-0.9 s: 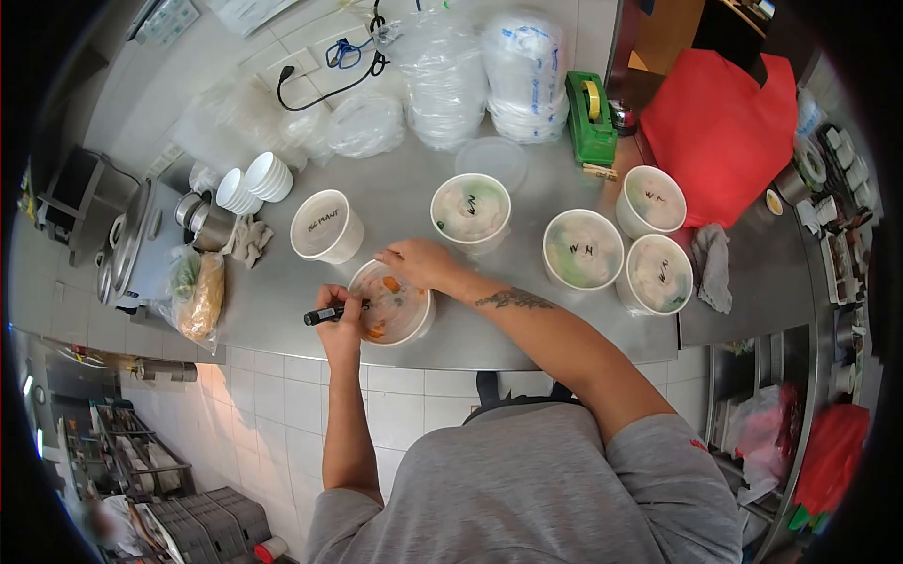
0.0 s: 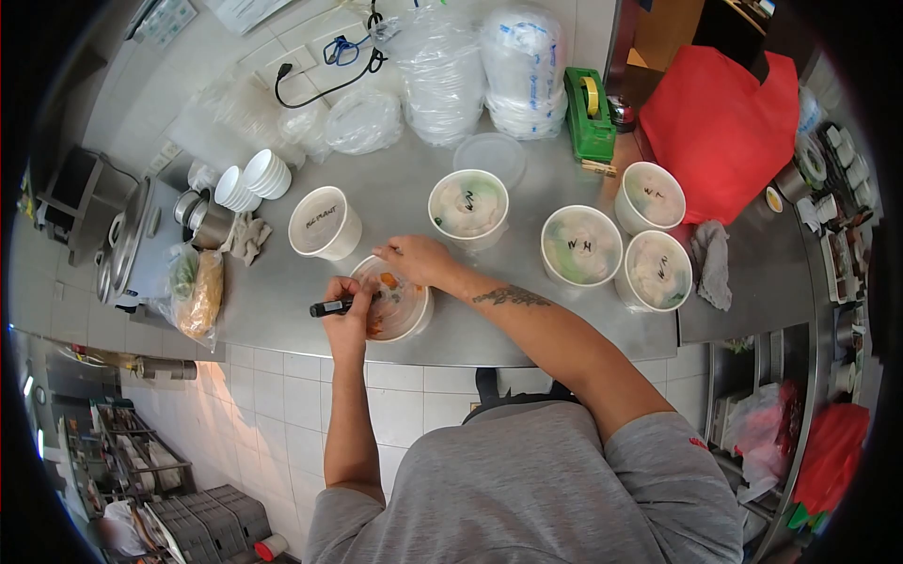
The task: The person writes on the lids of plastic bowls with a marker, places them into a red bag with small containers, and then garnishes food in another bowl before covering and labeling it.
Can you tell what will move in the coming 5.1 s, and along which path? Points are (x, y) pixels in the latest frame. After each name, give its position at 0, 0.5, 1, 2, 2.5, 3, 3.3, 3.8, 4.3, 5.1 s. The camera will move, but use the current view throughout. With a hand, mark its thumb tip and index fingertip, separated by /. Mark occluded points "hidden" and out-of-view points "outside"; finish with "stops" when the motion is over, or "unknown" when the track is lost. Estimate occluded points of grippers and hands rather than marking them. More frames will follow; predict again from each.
black marker: (340, 305) (339, 302) (357, 300) (371, 193) (414, 179) (419, 202) (419, 202) (419, 202) hidden hidden
lidded white bowl with orange food: (389, 299) (389, 299) (389, 299) (389, 299) (354, 263) (316, 222) (293, 196) (301, 199) (377, 241) hidden
left hand: (369, 281)/(359, 293) (368, 280)/(360, 292) (384, 278)/(379, 288) (414, 196)/(396, 176) (423, 167)/(395, 149) (286, 212)/(310, 198) (252, 211)/(273, 203) (263, 203)/(275, 209) (510, 207)/(515, 197) unknown
right hand: (377, 252)/(396, 259) (377, 251)/(397, 261) (378, 250)/(397, 261) (416, 189)/(392, 195) (415, 260)/(423, 251) (344, 231)/(358, 199) (320, 254)/(335, 228) (531, 271)/(518, 268) (737, 387)/(738, 384) unknown

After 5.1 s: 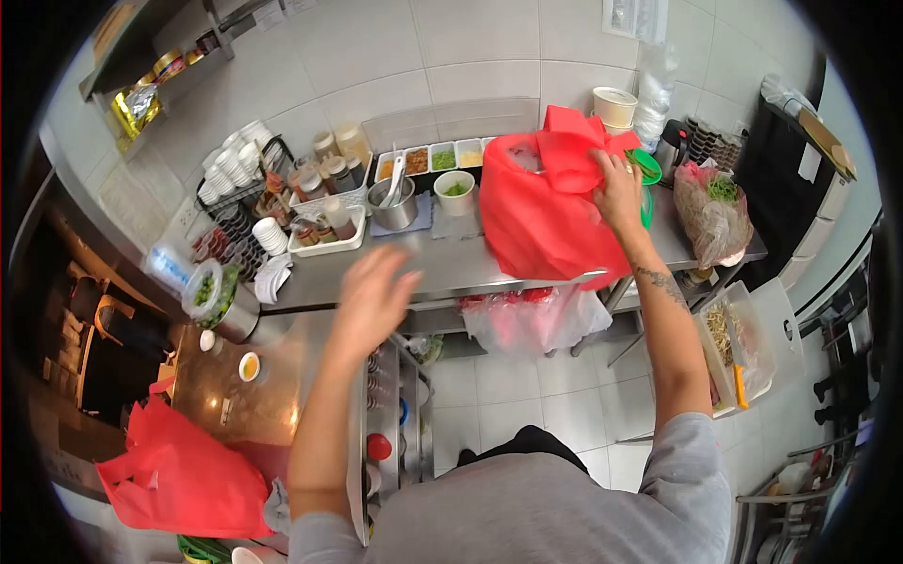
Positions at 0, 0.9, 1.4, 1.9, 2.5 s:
empty red fabric bag: hidden (614, 105) (372, 170) (416, 406) (308, 433)
left hand: (416, 280)/(407, 262) (612, 147)/(575, 89) (361, 266)/(338, 250) (360, 405)/(349, 389) (259, 431)/(256, 418)
right hand: (601, 179)/(599, 143) (671, 96)/(643, 80) (567, 234)/(540, 213) (387, 411)/(344, 404) (295, 292)/(270, 283)

